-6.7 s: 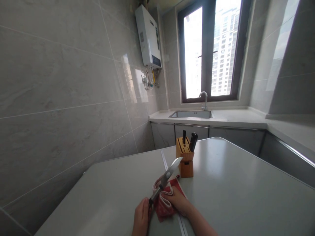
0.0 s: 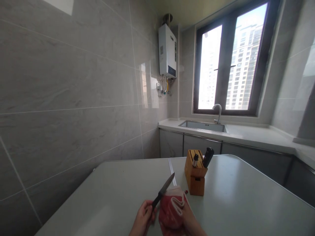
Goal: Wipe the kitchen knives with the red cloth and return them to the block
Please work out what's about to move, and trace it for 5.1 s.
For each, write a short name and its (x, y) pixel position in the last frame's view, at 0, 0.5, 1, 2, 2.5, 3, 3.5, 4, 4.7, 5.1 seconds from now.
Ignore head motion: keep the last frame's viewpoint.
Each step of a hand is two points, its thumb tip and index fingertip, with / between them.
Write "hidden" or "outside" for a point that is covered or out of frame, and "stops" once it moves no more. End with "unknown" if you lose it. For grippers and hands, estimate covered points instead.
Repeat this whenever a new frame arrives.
black-handled kitchen knife: (162, 193) (171, 206) (168, 205) (163, 206) (162, 201) (167, 207) (168, 206) stops
red cloth with white trim: (172, 211) (172, 209) (172, 211) (176, 209) (178, 208) (175, 210) stops
left hand: (153, 205)/(154, 205) (166, 219)/(165, 216) (161, 214)/(161, 215) (156, 209)/(152, 213) (154, 206)/(150, 212) (160, 212)/(159, 216) (162, 212)/(161, 216) (164, 218)/(162, 216) (162, 213)/(162, 214) (162, 214)/(162, 214)
right hand: (172, 201)/(170, 197) (170, 205)/(169, 203) (173, 201)/(172, 196) (182, 193)/(176, 198) (184, 194)/(182, 198) (182, 195)/(176, 196) (175, 200)/(174, 195) (172, 204)/(172, 199) (174, 199)/(175, 194) (173, 201)/(174, 193)

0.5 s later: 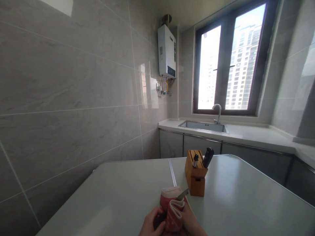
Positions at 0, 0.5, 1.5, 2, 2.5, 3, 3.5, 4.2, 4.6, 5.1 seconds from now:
black-handled kitchen knife: (171, 207) (169, 206) (163, 207) (162, 202) (167, 208) (168, 207) (170, 207) stops
red cloth with white trim: (172, 210) (173, 212) (176, 210) (178, 209) (175, 211) stops
left hand: (166, 221)/(166, 217) (162, 215)/(161, 216) (156, 210)/(152, 214) (154, 207)/(150, 213) (160, 213)/(159, 217) (162, 213)/(161, 217) (164, 219)/(162, 217) (162, 215)/(162, 215) stops
right hand: (170, 206)/(169, 204) (173, 202)/(172, 197) (182, 194)/(177, 199) (184, 194)/(182, 199) (182, 196)/(176, 197) (175, 201)/(174, 196) (172, 205)/(172, 200) (174, 200)/(175, 194) stops

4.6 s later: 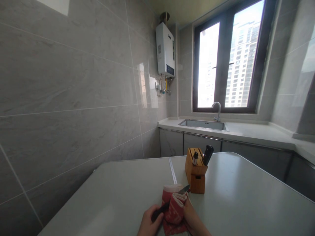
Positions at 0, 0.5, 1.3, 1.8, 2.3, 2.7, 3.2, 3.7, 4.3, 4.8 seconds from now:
black-handled kitchen knife: (170, 203) (170, 203) (170, 203) (170, 203) (170, 203) (170, 203) (170, 203) (170, 203) (169, 202) (157, 190)
left hand: (163, 213)/(163, 213) (163, 213)/(163, 212) (163, 213)/(164, 213) (163, 212)/(163, 212) (163, 212)/(163, 211) (164, 212)/(163, 213) (164, 213)/(163, 214) (163, 212)/(163, 213) (161, 209)/(160, 211) (150, 200)/(152, 201)

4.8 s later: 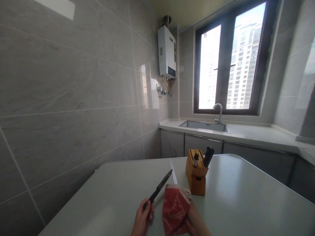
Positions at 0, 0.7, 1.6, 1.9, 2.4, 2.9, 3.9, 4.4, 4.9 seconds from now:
black-handled kitchen knife: (158, 190) (170, 206) (170, 205) (167, 204) (164, 202) (163, 202) (168, 206) stops
left hand: (151, 201)/(153, 202) (162, 211)/(163, 215) (162, 209)/(161, 214) (158, 206)/(158, 212) (154, 204)/(153, 211) (152, 203)/(152, 210) (159, 208)/(158, 215) (165, 215)/(161, 221) (162, 211)/(161, 218)

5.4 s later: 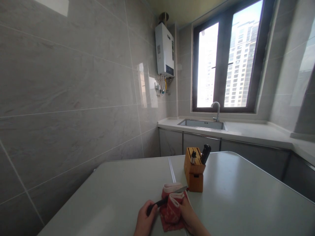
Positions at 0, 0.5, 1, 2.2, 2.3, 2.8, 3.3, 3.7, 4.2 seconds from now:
left hand: (157, 204)/(156, 210) (154, 202)/(154, 209) (154, 202)/(154, 209) (159, 206)/(158, 212) (159, 207)/(158, 213) (159, 206)/(158, 212) (156, 203)/(155, 209) (153, 202)/(152, 208) (149, 200)/(148, 205)
right hand: (171, 199)/(172, 193) (171, 199)/(172, 190) (171, 199)/(172, 191) (171, 199)/(172, 193) (171, 200)/(172, 193) (172, 200)/(171, 193) (175, 195)/(172, 191) (179, 193)/(174, 193) (180, 192)/(176, 194)

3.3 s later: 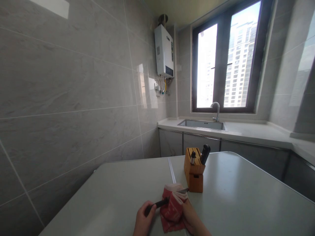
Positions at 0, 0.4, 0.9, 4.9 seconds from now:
left hand: (156, 204)/(155, 209) (154, 203)/(152, 208) (149, 201)/(148, 206) (158, 207)/(158, 213)

